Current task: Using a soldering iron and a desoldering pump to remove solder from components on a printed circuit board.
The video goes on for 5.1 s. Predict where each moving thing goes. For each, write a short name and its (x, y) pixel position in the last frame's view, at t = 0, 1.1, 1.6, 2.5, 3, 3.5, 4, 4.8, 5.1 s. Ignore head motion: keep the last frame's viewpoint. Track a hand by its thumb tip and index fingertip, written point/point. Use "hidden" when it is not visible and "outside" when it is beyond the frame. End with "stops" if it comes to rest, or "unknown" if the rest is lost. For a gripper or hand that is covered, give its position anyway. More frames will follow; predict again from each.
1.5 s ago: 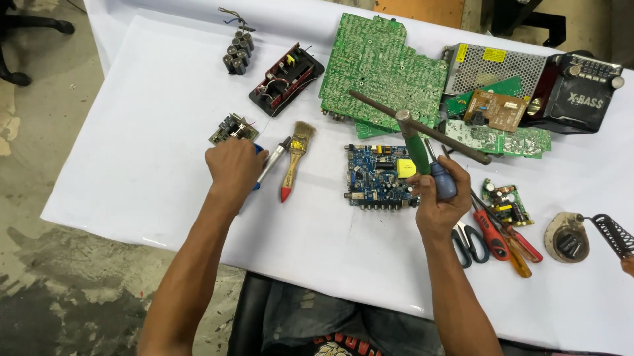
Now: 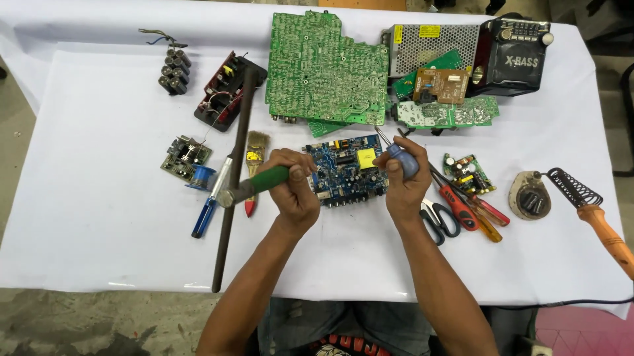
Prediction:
T-handle wrench with green grip: (267, 179) (276, 161) (293, 179) (290, 176) (287, 171) (288, 172) (260, 164) (282, 194) (293, 201)
stubby blue screwdriver: (400, 157) (379, 165) (439, 186) (429, 193) stops
long screwdriver with red and black handle: (451, 199) (451, 199) (451, 199) (459, 197) (493, 186) (398, 149) (430, 182) (419, 187) (431, 184)
left hand: (292, 166)/(297, 166) (309, 158)/(314, 149) (318, 165)/(324, 164) (315, 163)/(322, 163) (313, 164)/(319, 159) (315, 160)/(322, 150) (311, 156)/(322, 156) (324, 166)/(327, 159) (329, 172)/(336, 168)
right hand: (393, 161)/(395, 141) (368, 171)/(373, 156) (434, 197)/(426, 177) (465, 221)/(480, 206) (536, 200)/(536, 180) (372, 149)/(378, 140) (372, 166)/(368, 165) (365, 171)/(361, 171) (373, 168)/(368, 168)

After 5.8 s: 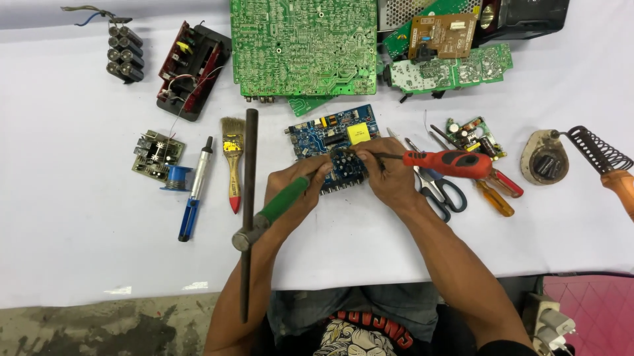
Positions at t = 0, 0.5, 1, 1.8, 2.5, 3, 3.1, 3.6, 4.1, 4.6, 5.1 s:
T-handle wrench with green grip: (283, 200) (278, 194) (285, 196) (279, 188) (286, 191) (281, 187) (273, 186) (268, 177) (257, 166) stops
long screwdriver with red and black handle: (425, 159) (440, 155) (441, 151) (448, 141) (424, 164) (431, 150) (429, 163) (430, 155) (431, 159) (419, 160) (419, 163)
left hand: (331, 165)/(333, 159) (327, 163)/(330, 158) (330, 159)/(333, 154) (326, 161)/(330, 158) (329, 159)/(334, 156) (323, 157)/(327, 156) (317, 156)/(320, 156) (306, 150)/(309, 150) (307, 155)/(309, 158) stops
right hand: (360, 146)/(355, 149) (372, 143)/(365, 149) (377, 144)/(373, 148) (383, 139)/(378, 145) (359, 146)/(355, 146) (363, 144)/(355, 145) (364, 144)/(357, 144) (368, 137)/(363, 141) (368, 143)/(363, 146) (352, 157)/(346, 160) (352, 160)/(346, 163)

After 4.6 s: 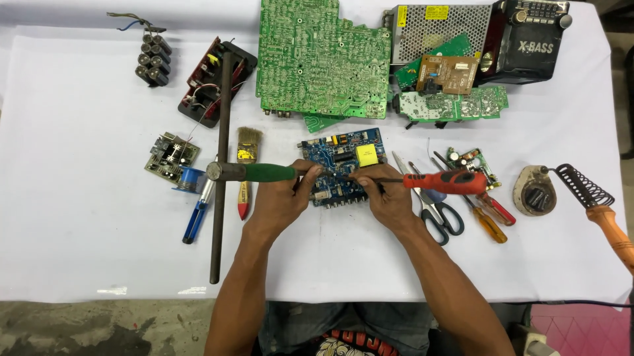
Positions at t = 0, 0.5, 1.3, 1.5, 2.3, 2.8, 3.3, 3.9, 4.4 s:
T-handle wrench with green grip: (269, 172) (269, 174) (270, 171) (274, 187) (266, 180) (261, 181) (271, 184) (278, 189) (276, 188)
long screwdriver with red and black handle: (423, 181) (423, 184) (424, 184) (424, 182) (442, 173) (440, 163) (450, 158) (449, 154) (459, 150)
left hand: (317, 167)/(317, 173) (316, 168)/(318, 173) (318, 176)/(318, 181) (321, 174)/(326, 176) (316, 177)/(320, 181) (318, 180)/(323, 185) (324, 182)/(330, 185) (330, 186)/(335, 186) (327, 180)/(333, 180)
right hand: (360, 174)/(355, 176) (360, 177)/(355, 179) (362, 175)/(357, 178) (363, 176)/(358, 179) (374, 175)/(370, 180) (379, 170)/(374, 177) (384, 169)/(379, 176) (387, 169)/(382, 177) (392, 163)/(386, 170)

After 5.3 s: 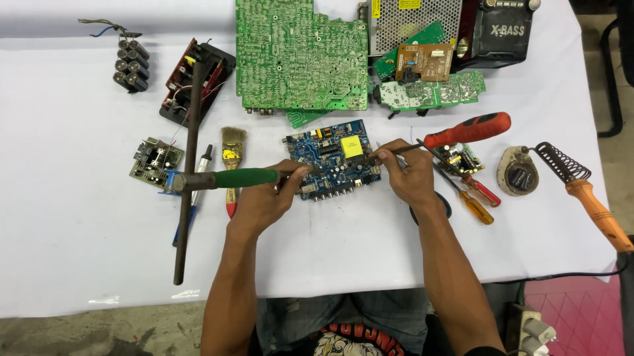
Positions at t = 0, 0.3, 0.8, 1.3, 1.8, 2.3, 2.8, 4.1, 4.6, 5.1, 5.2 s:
T-handle wrench with green grip: (246, 178) (255, 179) (254, 183) (251, 177) (248, 168) (273, 189) (255, 177) (253, 174) (234, 186) (206, 217) (211, 217)
long screwdriver with red and black handle: (444, 137) (451, 135) (442, 136) (445, 124) (448, 128) (412, 171) (426, 173) (400, 183) (393, 190) (352, 182) (347, 179)
left hand: (302, 170)/(308, 171) (308, 171)/(312, 175) (310, 172)/(317, 171) (306, 169)/(313, 169) (306, 172)/(311, 174) (306, 159)/(312, 157) (303, 162)/(305, 164) (302, 161)/(303, 167) (286, 160)/(295, 163) (261, 161)/(272, 157) (261, 162)/(271, 157)
right hand: (379, 148)/(374, 156) (387, 143)/(380, 151) (380, 150)/(378, 157) (384, 147)/(382, 157) (386, 148)/(381, 158) (357, 158)/(354, 157) (361, 155)/(354, 155) (339, 166)/(333, 166) (365, 145)/(355, 139) (323, 169)/(315, 132) (324, 173)/(319, 130)

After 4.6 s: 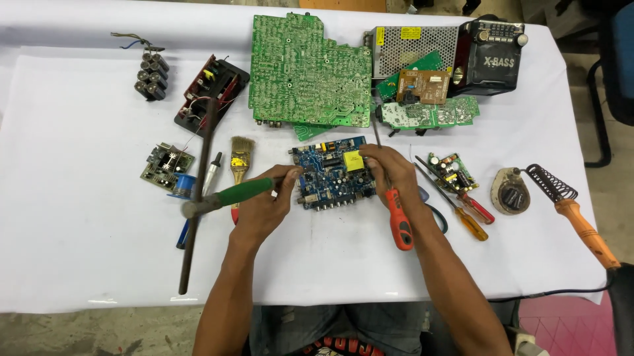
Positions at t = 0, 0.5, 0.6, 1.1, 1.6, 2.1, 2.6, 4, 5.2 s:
T-handle wrench with green grip: (245, 191) (217, 219) (221, 219) (203, 213) (204, 223) (216, 220) (246, 212) (294, 210) (249, 184)
long screwdriver with red and black handle: (394, 203) (355, 194) (350, 191) (351, 188) (347, 188) (351, 218) (374, 233) (422, 210) (418, 202)
blue circuit board: (333, 173) (329, 177) (332, 178) (349, 178) (341, 153) (335, 178) (343, 169) stops
left hand: (295, 169)/(303, 172) (272, 169)/(282, 165) (272, 169)/(281, 165) (261, 165)/(272, 164) (258, 168)/(268, 164) (268, 168)/(277, 165) (299, 176)/(305, 176) (333, 171)/(334, 169) (306, 165)/(312, 171)
right hand: (369, 159)/(360, 153) (328, 180)/(322, 145) (329, 184)/(325, 144) (347, 177)/(339, 144) (350, 164)/(347, 154) (352, 192)/(370, 184) (367, 204)/(376, 200) (377, 170)/(372, 163) (374, 170)/(364, 172)

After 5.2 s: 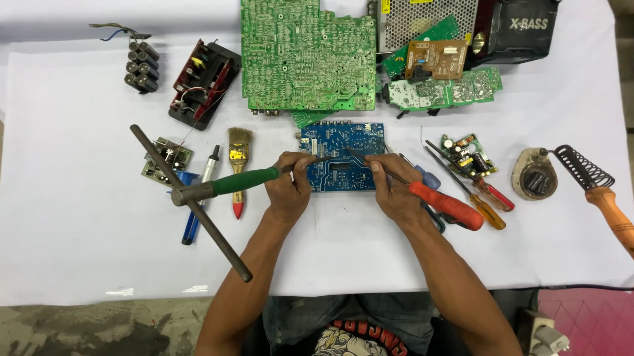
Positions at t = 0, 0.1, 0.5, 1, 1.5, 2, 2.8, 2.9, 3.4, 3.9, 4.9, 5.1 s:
T-handle wrench with green grip: (244, 181) (238, 189) (235, 186) (235, 186) (246, 183) (253, 197) (274, 206) (287, 212) (277, 203) (262, 194) stops
long screwdriver with red and black handle: (426, 194) (431, 192) (462, 173) (460, 176) (450, 186) (449, 172) (417, 203) (416, 205) (416, 202) (417, 200) (409, 206) (416, 200)
left hand: (303, 158)/(311, 163) (299, 156)/(308, 160) (298, 156)/(306, 160) (298, 158)/(308, 162) (303, 158)/(310, 162) (305, 159)/(312, 162) (319, 159)/(322, 159) (323, 160)/(325, 158) (319, 160)/(325, 159) (312, 156)/(320, 151) stops
right hand: (377, 160)/(367, 161) (380, 161)/(369, 163) (402, 150)/(390, 154) (398, 154)/(388, 159) (403, 150)/(392, 147) (392, 145)/(377, 140) (366, 164)/(357, 161) (366, 165)/(358, 161) (369, 161)/(362, 159) (375, 156)/(367, 151) (362, 165)/(354, 159) (374, 156)/(368, 150)

